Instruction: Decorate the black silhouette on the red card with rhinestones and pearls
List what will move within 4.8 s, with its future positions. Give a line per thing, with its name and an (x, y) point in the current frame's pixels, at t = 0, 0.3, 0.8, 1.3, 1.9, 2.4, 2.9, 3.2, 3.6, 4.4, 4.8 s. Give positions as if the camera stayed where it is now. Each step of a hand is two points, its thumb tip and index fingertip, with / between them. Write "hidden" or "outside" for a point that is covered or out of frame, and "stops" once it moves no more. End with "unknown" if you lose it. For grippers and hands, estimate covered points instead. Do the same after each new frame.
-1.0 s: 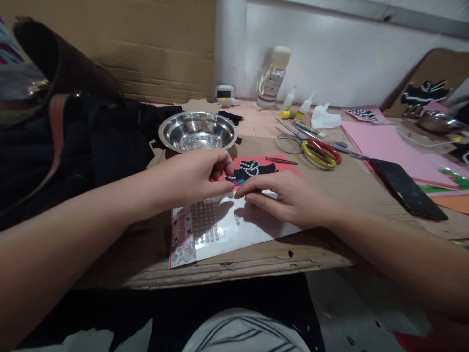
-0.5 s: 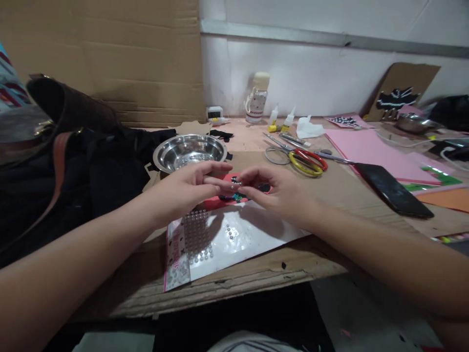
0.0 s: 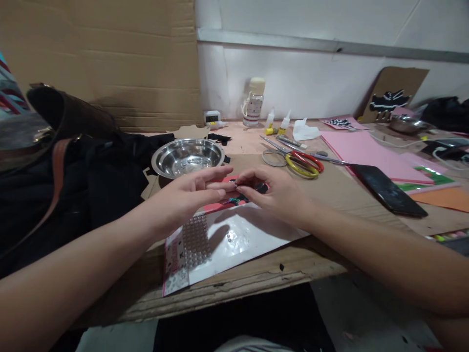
small rhinestone: (235, 186) (235, 186) (234, 192) stops
left hand: (234, 190)/(233, 169) (234, 190)/(236, 179) (235, 195)/(235, 199) (235, 196)/(233, 203) (235, 198)/(233, 205) (236, 199)/(235, 205) (235, 202)/(236, 206) (236, 203)/(235, 207) (237, 201)/(237, 206) (236, 201)/(235, 208) (234, 197)/(234, 203)
right hand: (240, 187)/(235, 187) (238, 186)/(236, 187) (233, 193)/(236, 191) (232, 195)/(233, 195) (234, 200)/(234, 200) (235, 196)/(233, 199) (236, 201)/(235, 202) (238, 200)/(233, 202) (233, 198)/(236, 200) (236, 198)/(235, 203) (233, 200)/(232, 198)

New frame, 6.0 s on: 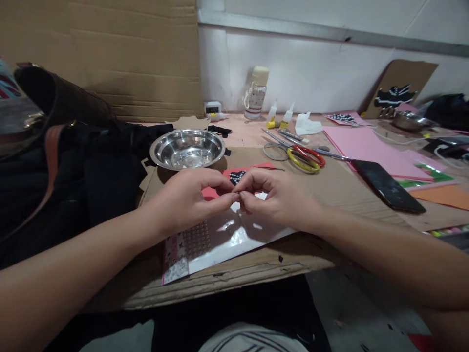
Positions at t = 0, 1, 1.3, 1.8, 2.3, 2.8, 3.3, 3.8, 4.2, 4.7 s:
small rhinestone: (237, 193) (228, 173) (226, 173) hidden hidden hidden hidden hidden hidden hidden
left hand: (235, 195)/(233, 203) (230, 176)/(229, 175) (223, 176)/(221, 178) (221, 211)/(221, 216) (223, 215)/(218, 220) (216, 215)/(215, 223) (218, 214)/(215, 218) (213, 216)/(214, 223) (219, 213)/(224, 220) (219, 216)/(224, 224)
right hand: (239, 198)/(235, 197) (233, 190)/(224, 181) (234, 177)/(225, 177) (235, 176)/(233, 187) (228, 184)/(232, 194) (227, 186)/(231, 195) (226, 189)/(232, 197) (227, 188)/(232, 197) (228, 190)/(231, 197) (231, 193)/(231, 201)

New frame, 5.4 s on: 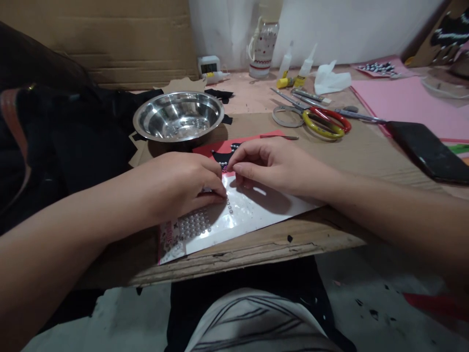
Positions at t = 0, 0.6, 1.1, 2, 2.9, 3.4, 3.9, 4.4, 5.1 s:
stainless steel bowl: (179, 118) (179, 118) (184, 118) (183, 114) (181, 111) (175, 108) (179, 110) (171, 102) (171, 102)
left hand: (220, 194)/(224, 202) (218, 187)/(220, 193) (177, 135)/(183, 126) (173, 133)/(187, 137) (179, 136)/(178, 142) (178, 138)/(176, 141) (177, 137)/(178, 140) (178, 113)/(180, 117) (238, 152)/(234, 158)
right hand: (233, 168)/(231, 176) (233, 168)/(231, 175) (227, 170)/(230, 175) (230, 170)/(229, 175) (229, 172)/(229, 177) (229, 171)/(229, 177) (230, 173)/(229, 178) (229, 166)/(231, 169) (229, 155)/(238, 147)

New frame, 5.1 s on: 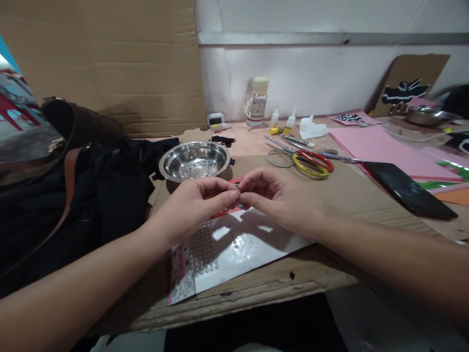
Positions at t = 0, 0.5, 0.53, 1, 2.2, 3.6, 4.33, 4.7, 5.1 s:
left hand: (242, 195)/(238, 198) (243, 198)/(241, 198) (243, 198)/(241, 199) (243, 202)/(238, 204) (244, 199)/(242, 201) (246, 204)/(241, 207) (244, 201)/(241, 208) (243, 196)/(241, 204) (244, 204)/(241, 208)
right hand: (235, 199)/(242, 191) (238, 195)/(242, 192) (238, 195)/(242, 192) (238, 200)/(241, 194) (239, 197)/(243, 194) (241, 198)/(239, 204) (241, 200)/(238, 203) (238, 202)/(236, 199) (238, 200)/(243, 204)

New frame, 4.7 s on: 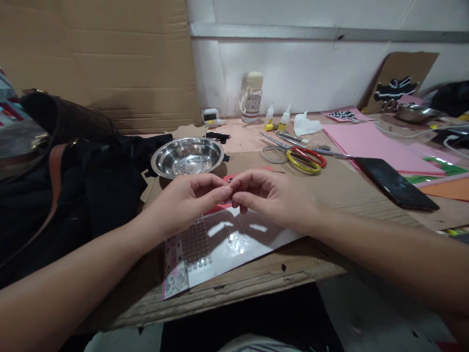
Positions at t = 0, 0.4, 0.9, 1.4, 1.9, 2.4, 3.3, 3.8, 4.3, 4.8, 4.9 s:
small rhinestone: (232, 191) (233, 194) (234, 193) (233, 196) (232, 194) (226, 186) (231, 185) (228, 185) (220, 183) hidden hidden
left hand: (235, 192)/(234, 200) (237, 199)/(234, 203) (237, 198)/(234, 205) (234, 200)/(233, 206) (231, 198)/(232, 205) (225, 189)/(227, 191) (222, 188)/(228, 186) (224, 187)/(229, 188) (216, 186)/(217, 188) (220, 217)/(225, 218) (219, 217)/(224, 219)
right hand: (231, 198)/(228, 195) (231, 196)/(235, 199) (233, 196)/(231, 199) (235, 200)/(232, 203) (236, 198)/(231, 202) (235, 198)/(223, 192) (230, 184)/(229, 192) (230, 186)/(225, 192) (237, 190)/(227, 192) (231, 193)/(230, 188) (231, 195)/(230, 191)

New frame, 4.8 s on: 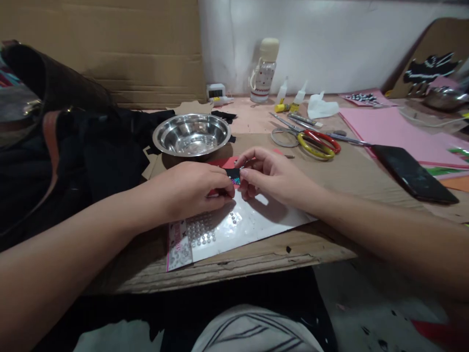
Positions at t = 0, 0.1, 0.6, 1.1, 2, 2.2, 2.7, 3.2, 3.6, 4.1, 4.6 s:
left hand: (225, 198)/(230, 200) (223, 198)/(228, 200) (217, 200)/(221, 202) (226, 200)/(226, 203) (214, 199)/(212, 195) stops
right hand: (238, 173)/(237, 168) (238, 175)/(237, 171) (237, 179)/(236, 176) (239, 181)/(236, 180) (238, 194)/(231, 196) (236, 200)/(229, 203) (235, 202)/(229, 207) (236, 204)/(229, 211) stops

